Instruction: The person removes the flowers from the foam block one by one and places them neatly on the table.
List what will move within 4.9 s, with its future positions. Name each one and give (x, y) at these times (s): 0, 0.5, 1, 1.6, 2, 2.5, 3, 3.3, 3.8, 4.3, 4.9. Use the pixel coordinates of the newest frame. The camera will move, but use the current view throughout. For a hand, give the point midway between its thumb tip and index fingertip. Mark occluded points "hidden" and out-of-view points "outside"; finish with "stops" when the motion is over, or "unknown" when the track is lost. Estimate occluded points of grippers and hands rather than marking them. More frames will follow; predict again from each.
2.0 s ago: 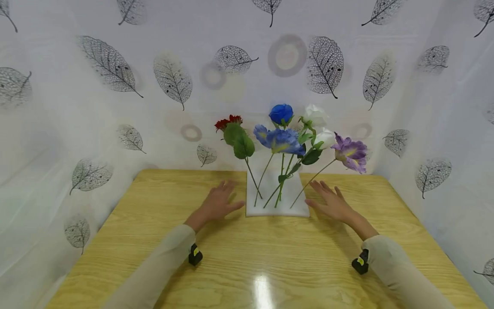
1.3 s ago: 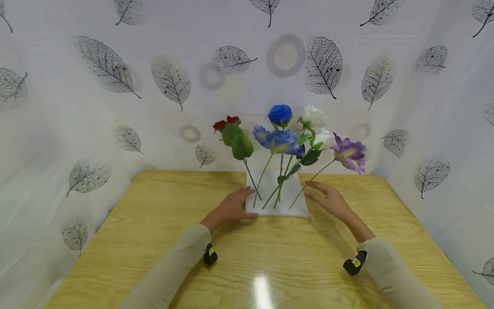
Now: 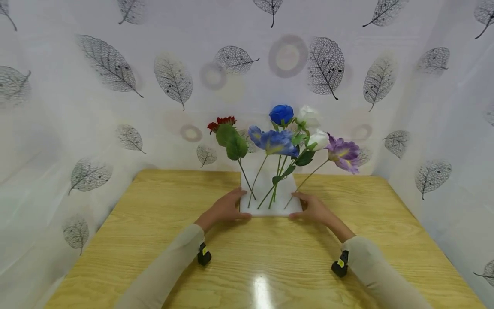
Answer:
white foam block: (270, 193) (261, 193) stops
purple flower: (330, 160) (320, 160) (319, 160) (319, 160) (315, 157) (314, 154) (315, 154) (317, 153) (324, 150) (326, 148) (324, 151)
white rose with dark leaves: (295, 164) (284, 165) stops
red flower with green leaves: (235, 150) (226, 150) stops
right hand: (291, 205) (282, 206) (281, 203) (291, 186) (289, 184) (287, 183) (288, 183) (289, 182) (297, 178) (305, 178) (313, 183)

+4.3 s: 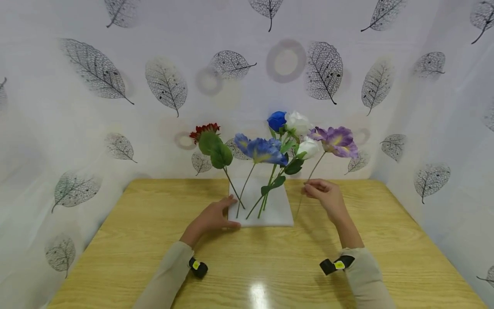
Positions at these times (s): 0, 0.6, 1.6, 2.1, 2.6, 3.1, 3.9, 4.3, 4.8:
purple flower: (325, 153) (323, 156) (310, 168) (303, 177) (298, 184) (295, 188) stops
right hand: (305, 184) (313, 190) (308, 199) (305, 206) (303, 211) (301, 216) (301, 218) (301, 218) (302, 210)

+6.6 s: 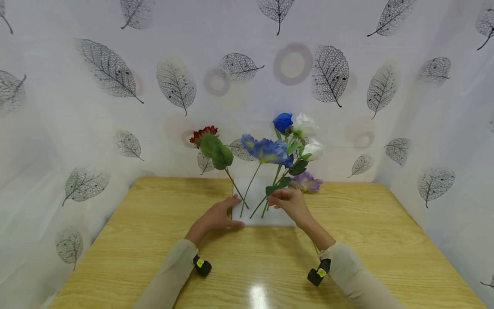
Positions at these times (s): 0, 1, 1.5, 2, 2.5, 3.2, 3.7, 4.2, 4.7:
white rose with dark leaves: (288, 173) (286, 172) (289, 170) (293, 171) (298, 169) (311, 170) (320, 169) (328, 172) (330, 179)
right hand: (268, 198) (267, 196) (267, 192) (270, 192) (275, 192) (292, 194) (306, 193) (320, 194) (327, 201)

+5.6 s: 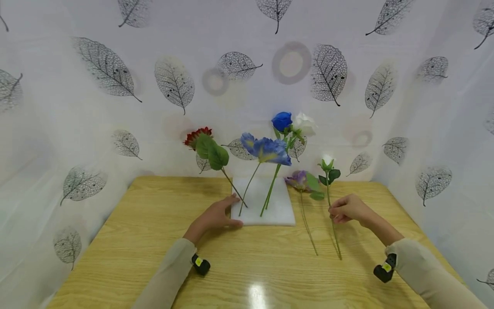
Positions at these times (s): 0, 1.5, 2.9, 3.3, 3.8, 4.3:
white rose with dark leaves: (328, 191) (326, 200) (322, 207) stops
right hand: (329, 211) (328, 219) (325, 223) (325, 222) (314, 203) (261, 190)

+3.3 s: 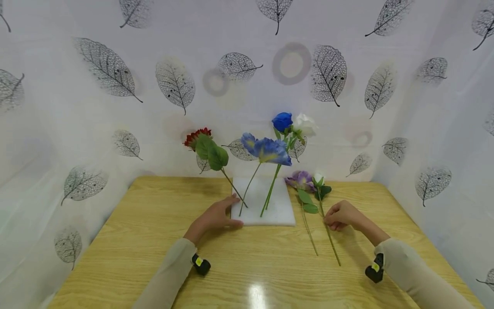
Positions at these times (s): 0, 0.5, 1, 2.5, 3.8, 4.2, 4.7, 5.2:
red flower with green leaves: (216, 160) (216, 160) (216, 160) (216, 160) (202, 160) (201, 153) (208, 152) (219, 153)
right hand: (325, 222) (314, 204) (261, 190) (225, 177) (215, 175) (211, 170) (214, 171) (224, 173)

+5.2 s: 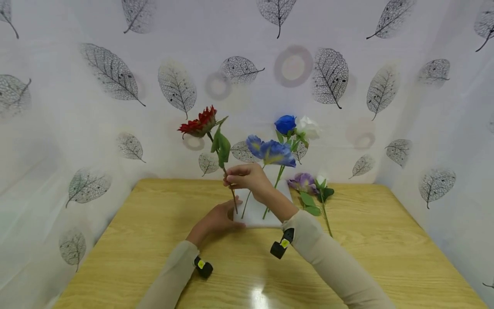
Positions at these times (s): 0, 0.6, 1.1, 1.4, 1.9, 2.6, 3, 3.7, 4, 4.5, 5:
red flower with green leaves: (221, 155) (235, 158) (247, 160) (260, 164) (279, 168) (301, 172) (317, 174) (339, 174) (349, 174) (355, 175) (356, 184)
right hand: (226, 176) (237, 181) (248, 184) (259, 187) (276, 191) (298, 196) (313, 197) (333, 196) (341, 196) (352, 197) (355, 202)

